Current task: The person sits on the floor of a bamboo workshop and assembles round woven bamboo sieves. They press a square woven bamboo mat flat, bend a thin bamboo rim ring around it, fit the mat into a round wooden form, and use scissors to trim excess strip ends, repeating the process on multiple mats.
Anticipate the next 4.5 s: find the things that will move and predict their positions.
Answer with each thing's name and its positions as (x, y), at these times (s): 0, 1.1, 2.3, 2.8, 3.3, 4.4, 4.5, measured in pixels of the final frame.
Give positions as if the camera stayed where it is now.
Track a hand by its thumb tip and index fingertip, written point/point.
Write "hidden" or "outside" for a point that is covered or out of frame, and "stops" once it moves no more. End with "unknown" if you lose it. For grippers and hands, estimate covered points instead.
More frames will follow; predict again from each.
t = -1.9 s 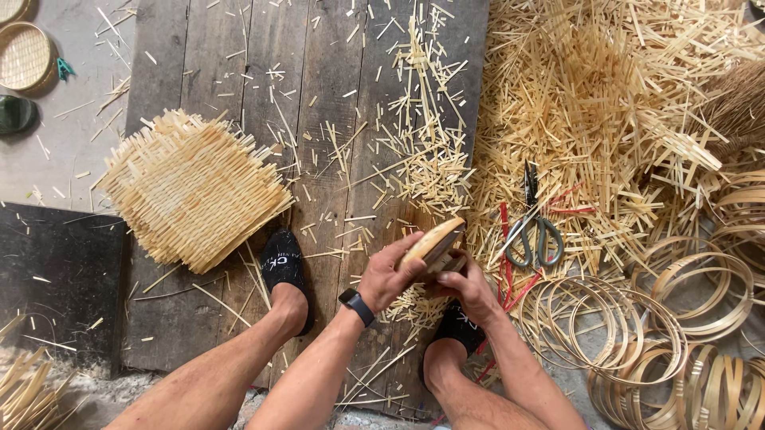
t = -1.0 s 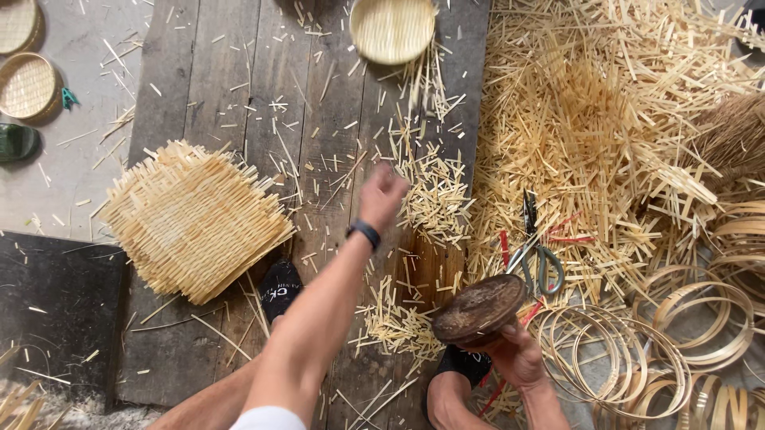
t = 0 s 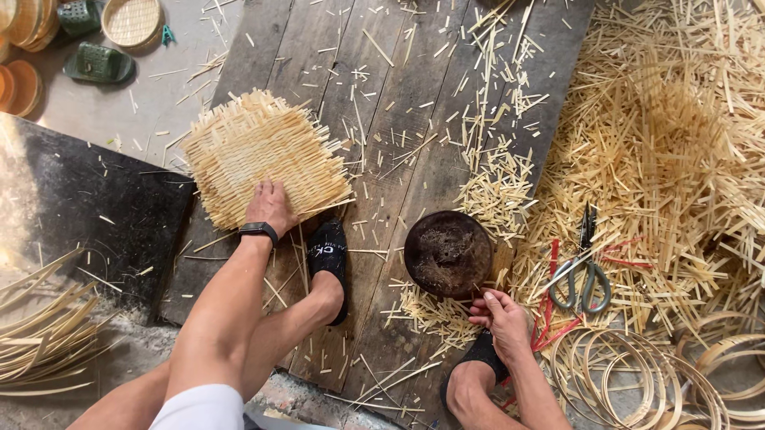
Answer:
woven bamboo mat: (265, 161) (452, 255) (454, 266) stops
thin bamboo rim ring: hidden hidden (621, 362) (496, 285) (474, 319) (476, 295) (474, 282)
left hand: (295, 217)/(279, 182) (428, 294)/(431, 273) (431, 248)/(420, 230) (444, 229)/(459, 234) (444, 251)/(428, 275) (433, 238)/(433, 242) (434, 240)/(431, 238)
right hand: (488, 294)/(482, 290) (487, 278)/(491, 269) (578, 377)/(573, 376) (566, 325)/(570, 299) (540, 290)/(533, 315) (542, 306)/(542, 287) (538, 294)/(538, 277)

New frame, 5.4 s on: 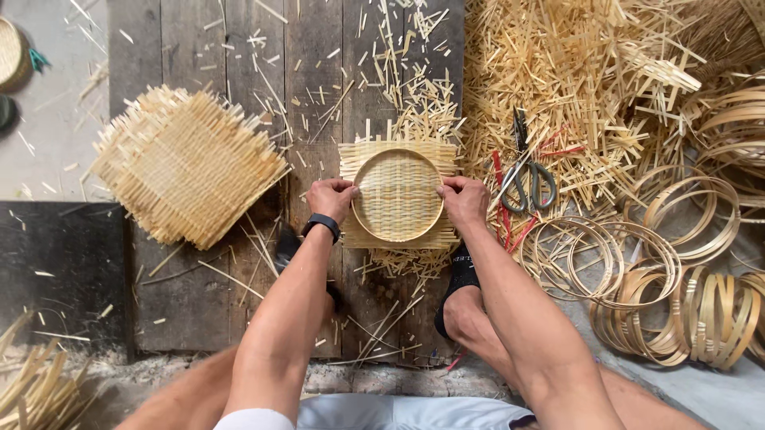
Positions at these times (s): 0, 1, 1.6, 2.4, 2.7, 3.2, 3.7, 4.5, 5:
dark round wooden form: hidden hidden hidden hidden (397, 168) (395, 195) (400, 205) (404, 206) (407, 204)
woven bamboo mat: (398, 193) (398, 193) (412, 185) (401, 199) (427, 170) (408, 193) (410, 203) stops
large metal scissors: (525, 167) (525, 167) (525, 167) (525, 167) (525, 167) (518, 170) (509, 196) (489, 207) (476, 203)
left hand: (355, 188)/(350, 184) (360, 191)/(355, 183) (396, 159)/(401, 157) (407, 177)/(397, 162) (401, 198)/(404, 184) (420, 216)/(388, 167) (417, 243)/(425, 177) (418, 209)/(372, 154) (428, 231)/(409, 177)
right hand: (439, 187)/(443, 182) (443, 186)/(448, 178) (389, 242)/(387, 202) (501, 135)/(510, 151) (564, 202)/(563, 203) (510, 209)/(525, 197) (488, 215)/(489, 221) (481, 225)/(506, 223) (486, 215)/(502, 212)

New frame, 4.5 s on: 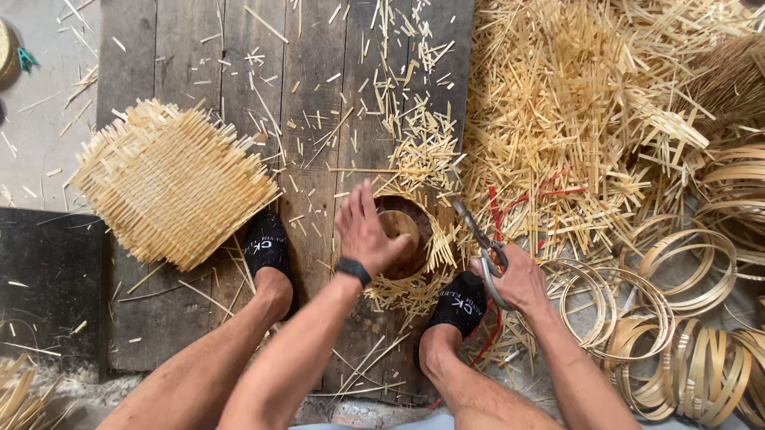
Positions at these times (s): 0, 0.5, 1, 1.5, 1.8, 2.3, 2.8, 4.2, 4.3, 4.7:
large metal scissors: (483, 246) (470, 238) (466, 233) (476, 235) (453, 224) (462, 228) (462, 229) (460, 234) stops
left hand: (411, 239)/(367, 182) (420, 263)/(404, 208) (409, 272)/(418, 219) (418, 239)/(377, 175) (412, 238)/(371, 176) (423, 267)/(400, 211) (415, 273)/(418, 218) (411, 280)/(412, 217) (421, 273)/(395, 216) (418, 272)/(397, 216)
right hand: (474, 262)/(499, 260) (480, 248)/(497, 246) (476, 245)/(495, 239) (483, 250)/(504, 238) (470, 238)/(483, 227) (474, 248)/(494, 232) (481, 233)/(492, 232) (478, 238)/(488, 235) (475, 247)/(490, 234) (470, 246)/(489, 238)

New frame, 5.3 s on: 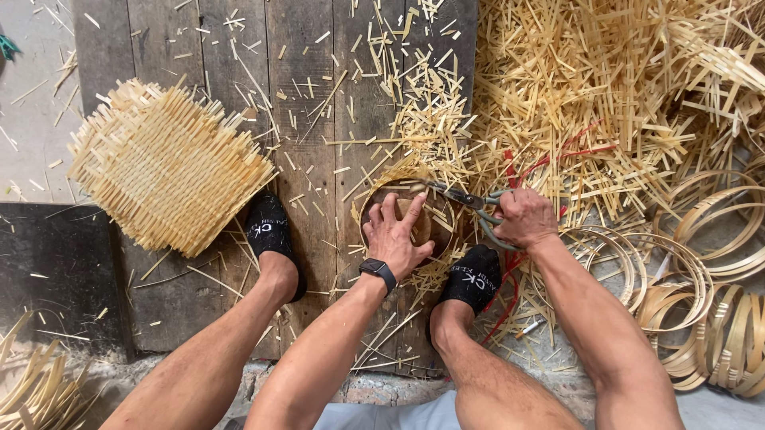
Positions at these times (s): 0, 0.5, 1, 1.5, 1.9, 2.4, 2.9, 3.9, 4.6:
large metal scissors: (476, 204) (473, 201) (471, 203) (466, 203) (457, 201) (462, 201) (560, 154) (556, 169) (556, 169)
left hand: (430, 249)/(423, 194) (414, 260)/(431, 203) (417, 260)/(435, 213) (402, 268)/(438, 235) (389, 268)/(438, 247) (391, 269)/(437, 248) (409, 196)/(386, 176) (372, 183)/(367, 187) (370, 234)/(372, 231)
right hand: (501, 209)/(510, 208) (496, 202)/(507, 201) (492, 204)/(504, 197) (502, 201)/(504, 197) (483, 202)/(495, 195) (497, 197)/(502, 204) (512, 191)/(527, 177) (452, 231)/(459, 231) (444, 239)/(448, 233)

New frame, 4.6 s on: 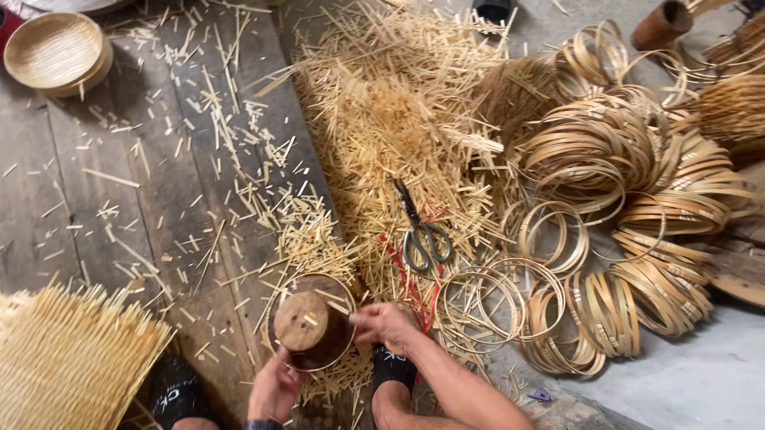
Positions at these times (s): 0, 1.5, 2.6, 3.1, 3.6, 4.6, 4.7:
dark round wooden form: (311, 321) (345, 325) (296, 327) (294, 327) (293, 327) hidden hidden
woven bamboo mat: hidden (255, 322) (167, 92) stops
woven bamboo mat: (72, 364) (72, 364) (72, 364) (72, 364) (72, 364) (293, 312) (295, 311)
left hand: (288, 345)/(291, 341) (202, 340)/(226, 331) (260, 318)/(254, 312) unknown
right hand: (354, 320)/(357, 313) (366, 340)/(354, 302) (334, 316)/(324, 320) (342, 334)/(342, 339) (344, 334)/(342, 339) (346, 300)/(352, 294) (347, 298)/(352, 292)

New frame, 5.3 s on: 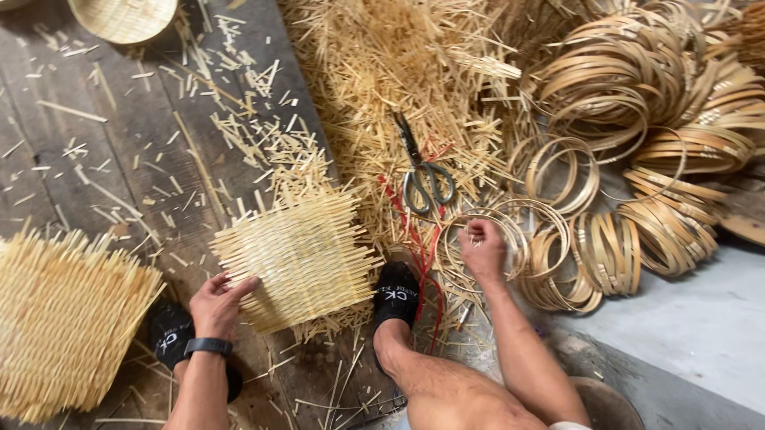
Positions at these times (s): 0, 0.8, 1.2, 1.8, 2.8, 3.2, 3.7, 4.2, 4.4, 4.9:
woven bamboo mat: (296, 260) (300, 244) stops
thin bamboo rim ring: (480, 248) (430, 267) (366, 351) (284, 232) (297, 245) stops
left hand: (254, 280)/(233, 273) (309, 234)/(314, 218) (267, 248)/(301, 298) (177, 239)/(212, 242) (223, 233)/(241, 245) (256, 250)/(251, 245) (254, 254)/(248, 250) (259, 258)/(253, 251) (260, 257)/(255, 251) (261, 242)/(251, 242)
right hand: (459, 229)/(469, 223) (429, 202)/(429, 203) (298, 314)/(306, 289) (355, 161)/(332, 177) (341, 195)/(341, 208) (344, 220)/(344, 212) (336, 220)/(340, 213) (338, 218)/(341, 213) (340, 215)/(342, 210) (325, 226)/(332, 205)

